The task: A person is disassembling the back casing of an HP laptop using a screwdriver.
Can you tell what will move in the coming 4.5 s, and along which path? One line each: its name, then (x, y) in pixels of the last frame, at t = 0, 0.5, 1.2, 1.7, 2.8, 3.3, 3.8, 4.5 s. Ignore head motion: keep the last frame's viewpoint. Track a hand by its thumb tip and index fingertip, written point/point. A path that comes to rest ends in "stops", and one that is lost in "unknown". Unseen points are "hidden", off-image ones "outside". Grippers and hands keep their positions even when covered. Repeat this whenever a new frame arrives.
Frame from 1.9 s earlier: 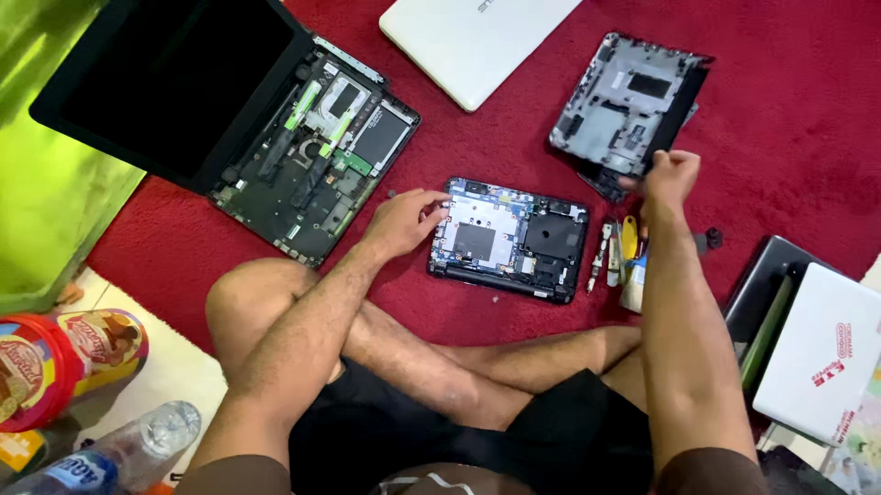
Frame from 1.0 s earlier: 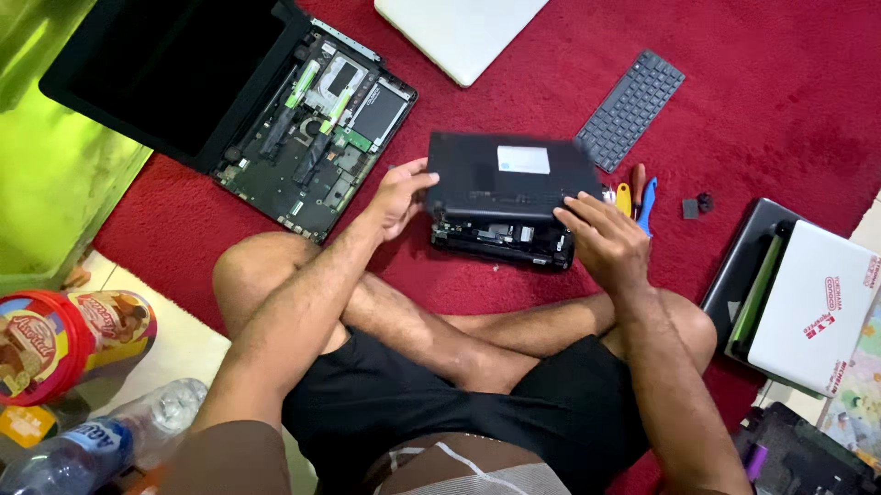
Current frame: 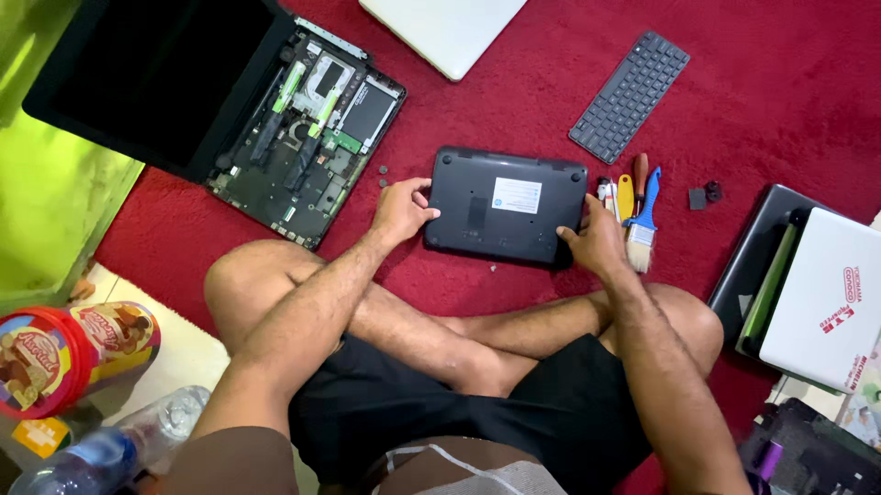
black laptop bottom cover: (505, 205) (505, 207) (509, 214) (503, 222) (486, 233) (518, 234) (511, 233) (529, 225)
small black HP laptop: (505, 209) (508, 208) (519, 212) (518, 220) (491, 243) (544, 243) stops
left hand: (437, 215)/(432, 182) (437, 212)/(429, 193) (439, 197)/(440, 170) (441, 205)/(442, 182) (467, 219)/(467, 207) (506, 225)/(503, 206) (497, 231)/(500, 202) (485, 219)/(486, 196)
right hand: (559, 231)/(586, 195) (556, 226)/(583, 193) (584, 192)/(595, 170) (559, 204)/(564, 190) (511, 221)/(516, 198) (561, 223)/(574, 193) (500, 232)/(514, 197) (575, 214)/(602, 168)

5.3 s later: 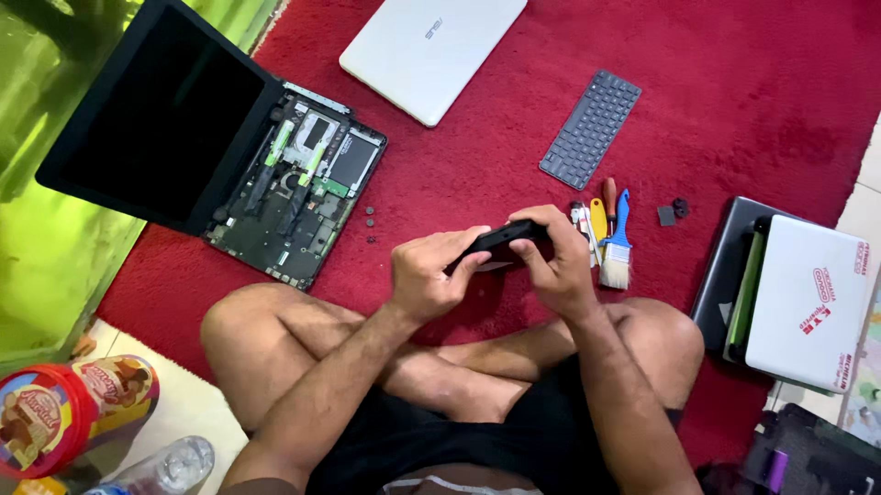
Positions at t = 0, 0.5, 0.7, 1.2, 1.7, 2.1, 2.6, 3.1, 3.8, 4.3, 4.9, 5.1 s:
black laptop bottom cover: (498, 256) (483, 253) (491, 244) (485, 243) (495, 244) (508, 236) (514, 240) (501, 234) (497, 243) stops
small black HP laptop: (498, 245) (483, 242) (491, 237) (487, 239) (495, 237) (505, 232) (515, 230) (505, 226) (497, 234) stops
silver and black precision screwdriver: (578, 220) (578, 220) (578, 220) (578, 220) (578, 220) (578, 220) (578, 220) (578, 220) (619, 205) (555, 224) (552, 219) (560, 218)
left hand: (488, 253)/(488, 230) (453, 250)/(460, 222) (434, 245)/(450, 223) (413, 251)/(426, 233) (454, 247)/(462, 219) (524, 238)/(522, 218) (489, 236)/(488, 211) (463, 233)/(461, 204) (459, 250)/(462, 220) (348, 236)/(350, 228) (356, 248)/(350, 247) (356, 248)/(347, 247)
right hand: (510, 239)/(511, 213) (509, 247)/(506, 220) (493, 248)/(493, 224) (456, 246)/(457, 233) (541, 236)/(545, 218) (567, 238)/(572, 205) (553, 233)/(556, 202) (568, 237)/(576, 208) (590, 222)/(588, 211) (555, 233)/(572, 209) stops

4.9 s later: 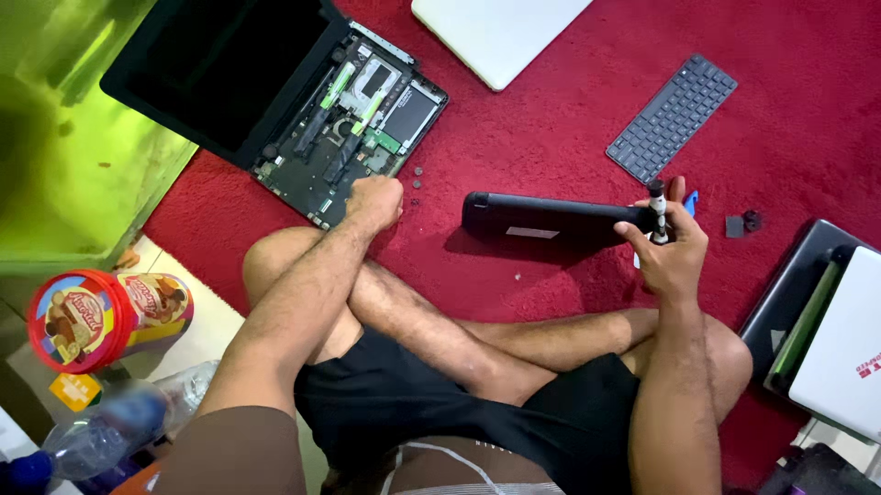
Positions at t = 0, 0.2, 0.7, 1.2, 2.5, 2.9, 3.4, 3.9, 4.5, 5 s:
black laptop bottom cover: (553, 228) (553, 227) (554, 227) (553, 227) (552, 224) (533, 223) (535, 223) (536, 222) (535, 222) (529, 224)
small black HP laptop: (556, 220) (555, 220) (555, 220) (556, 220) (555, 216) (533, 214) stops
silver and black precision screwdriver: (658, 214) (658, 214) (657, 216) (657, 214) (682, 179) (543, 166) (545, 175) (541, 179) (548, 175) (525, 171)
left hand: (400, 209)/(394, 207) (399, 209)/(391, 206) (398, 211)/(388, 204) (399, 203)/(392, 207) (483, 168)/(493, 165) (490, 178)/(498, 176) (489, 177)/(499, 176) (489, 179)/(497, 176) (504, 199)/(501, 171) (505, 207)/(498, 171)
right hand: (618, 223)/(641, 203) (618, 224)/(641, 204) (618, 225)/(641, 206) (617, 224)/(640, 203) (668, 193)/(676, 177) (542, 168)/(586, 149) (547, 176)/(601, 154) (536, 177)/(587, 167) (543, 172)/(591, 155) (514, 178)/(546, 146)

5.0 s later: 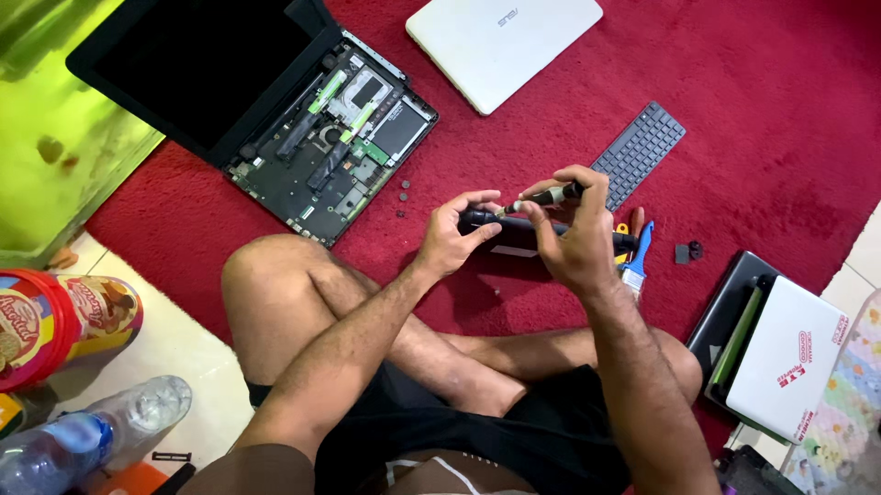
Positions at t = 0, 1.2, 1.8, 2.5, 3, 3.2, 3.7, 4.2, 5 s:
black laptop bottom cover: (523, 245) (512, 245) (505, 247) (507, 248) (537, 251) (542, 250) (538, 246) (543, 248) (545, 246)
small black HP laptop: (524, 235) (512, 236) (502, 237) (504, 238) (537, 243) (543, 243) (539, 239) (545, 242) (547, 241)
silver and black precision screwdriver: (542, 198) (514, 196) (499, 207) (500, 212) (557, 193) (616, 193) stops
left hand: (501, 227)/(496, 193) (501, 227)/(497, 199) (500, 227)/(496, 199) (501, 229)/(497, 201) (502, 231)/(499, 201) (494, 224)/(498, 198) (380, 216)/(381, 215) (391, 222)/(383, 219) (390, 213)/(390, 216)
right hand: (526, 202)/(560, 176) (501, 208)/(506, 181) (497, 208)/(491, 189) (495, 212)/(481, 186) (560, 199)/(568, 194) (634, 199)/(634, 200) (644, 207)/(636, 208) stops

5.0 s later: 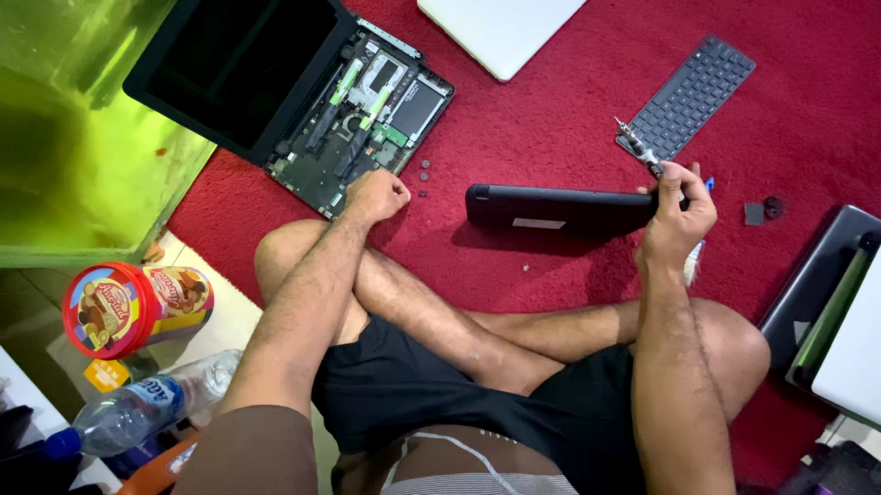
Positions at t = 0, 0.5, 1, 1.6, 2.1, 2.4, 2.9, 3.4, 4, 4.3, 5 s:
small black HP laptop: (562, 210) (560, 207) (551, 203) (544, 206) (544, 207) (546, 205) (556, 205) (555, 206) stops
silver and black precision screwdriver: (641, 150) (642, 142) (584, 171) (565, 193) (560, 191) (570, 177) (575, 176) (565, 176) (539, 176) (538, 181) (541, 186)
left hand: (406, 195)/(409, 198) (464, 155)/(470, 154) (518, 173)/(520, 167) (521, 182)/(523, 175) (521, 184)/(523, 179) (520, 185)/(523, 180) (526, 201)/(528, 172) (526, 204)/(530, 182) (528, 205)/(531, 185) stops
right hand: (674, 163)/(667, 164) (668, 162)/(667, 158) (611, 183)/(624, 170) (585, 196)/(593, 191) (580, 196)/(583, 189) (575, 183)/(588, 159) (588, 173)/(604, 154) (568, 180)/(576, 165) (536, 180)/(531, 154) (538, 181)/(534, 155) (541, 185)/(537, 164)

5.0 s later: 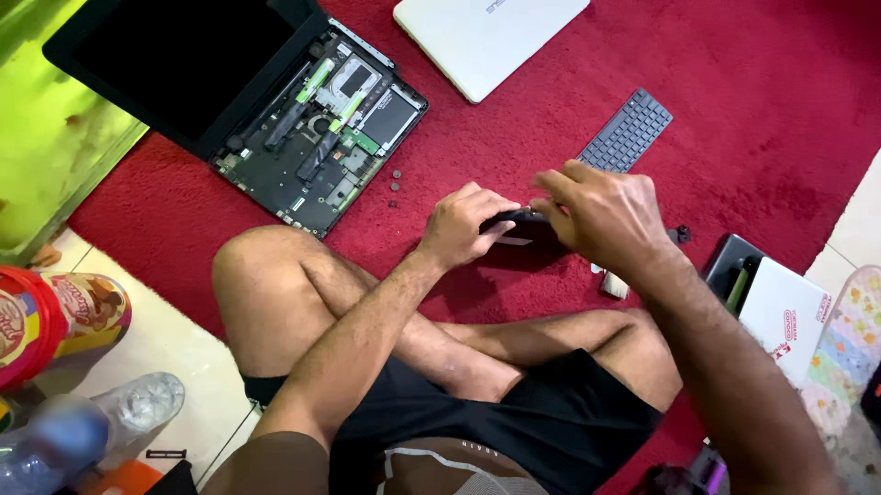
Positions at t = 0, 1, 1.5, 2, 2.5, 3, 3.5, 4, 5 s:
black laptop bottom cover: (531, 235) (525, 230) (531, 227) (527, 226) (526, 228) (560, 233) stops
small black HP laptop: (531, 227) (527, 223) (532, 221) (529, 220) (528, 221) (557, 223) stops
silver and black precision screwdriver: (540, 208) (645, 220) (646, 219) (642, 219) (638, 219) (699, 222) (662, 223) (669, 227) (671, 228)
left hand: (511, 227)/(517, 211) (472, 192)/(470, 174) (377, 214)/(378, 209) (380, 214)/(368, 212) (486, 163)/(479, 163) (581, 196)/(584, 193) (580, 206)/(583, 202) stops
right hand: (540, 207)/(537, 187) (606, 207)/(628, 196) (609, 201)/(632, 196) (602, 205)/(622, 198) (599, 204)/(620, 197) (697, 208)/(700, 187) (680, 221)/(706, 224) (682, 222)/(712, 228) (679, 221)/(710, 231)

